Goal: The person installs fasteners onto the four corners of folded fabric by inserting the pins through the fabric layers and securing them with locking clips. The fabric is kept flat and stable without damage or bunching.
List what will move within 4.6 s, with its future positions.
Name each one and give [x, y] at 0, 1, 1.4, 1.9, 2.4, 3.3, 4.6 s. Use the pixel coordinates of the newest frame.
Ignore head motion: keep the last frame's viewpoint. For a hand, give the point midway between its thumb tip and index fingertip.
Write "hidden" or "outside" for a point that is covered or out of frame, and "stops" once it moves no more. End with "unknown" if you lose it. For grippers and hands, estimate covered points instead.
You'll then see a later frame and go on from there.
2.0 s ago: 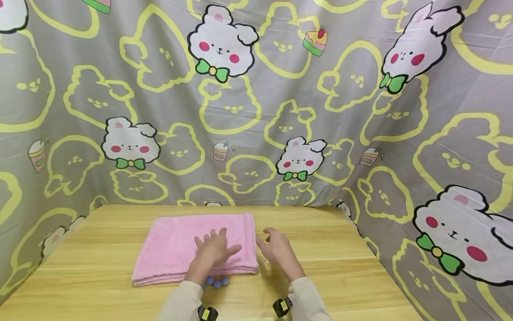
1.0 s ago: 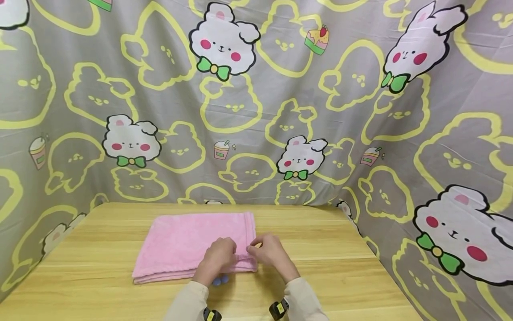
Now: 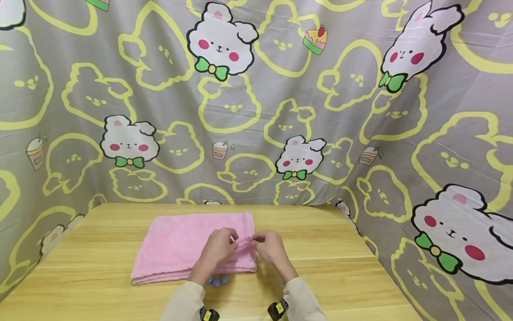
right hand: [251, 243] [269, 250] [269, 261] [272, 261] [274, 261] [261, 250] [246, 260]

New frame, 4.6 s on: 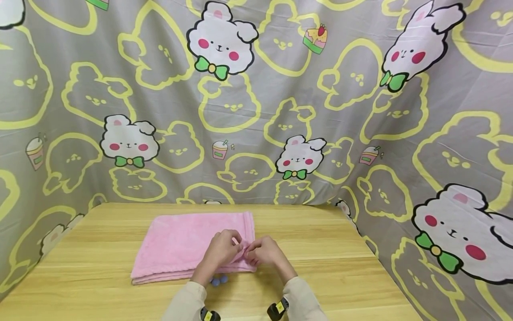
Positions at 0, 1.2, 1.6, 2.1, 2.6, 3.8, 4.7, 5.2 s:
left hand: [242, 248] [242, 249] [243, 252] [243, 253] [243, 255] [240, 254] [201, 278] unknown

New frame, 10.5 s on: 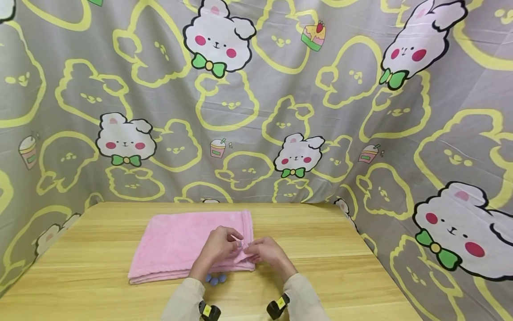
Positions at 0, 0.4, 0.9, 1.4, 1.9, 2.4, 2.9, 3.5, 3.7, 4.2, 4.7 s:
left hand: [240, 246] [241, 247] [242, 246] [242, 246] [242, 250] [242, 253] [239, 259] [227, 234] [214, 227] [189, 235] [189, 233]

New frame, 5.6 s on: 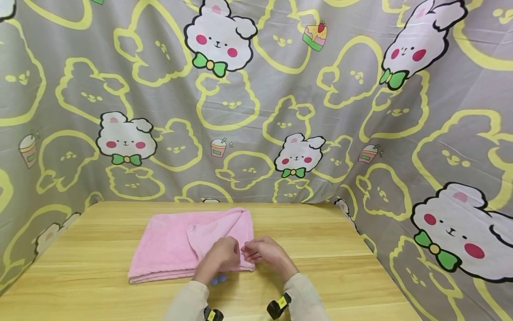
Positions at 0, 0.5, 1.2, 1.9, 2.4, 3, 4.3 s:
left hand: [235, 261] [238, 266] [236, 259] [243, 251] stops
right hand: [243, 251] [244, 251] [244, 255] [245, 248] [252, 242] [271, 255] [269, 257]

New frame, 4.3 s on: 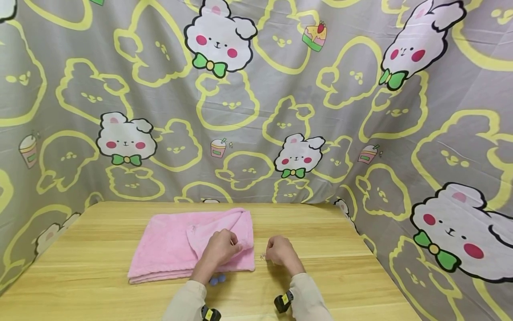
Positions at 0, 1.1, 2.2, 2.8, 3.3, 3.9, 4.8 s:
small clear fastener pin: [263, 256] [257, 247] hidden hidden hidden hidden hidden
right hand: [269, 257] [256, 246] [244, 262] [243, 262] [243, 262] [244, 264] [243, 255]

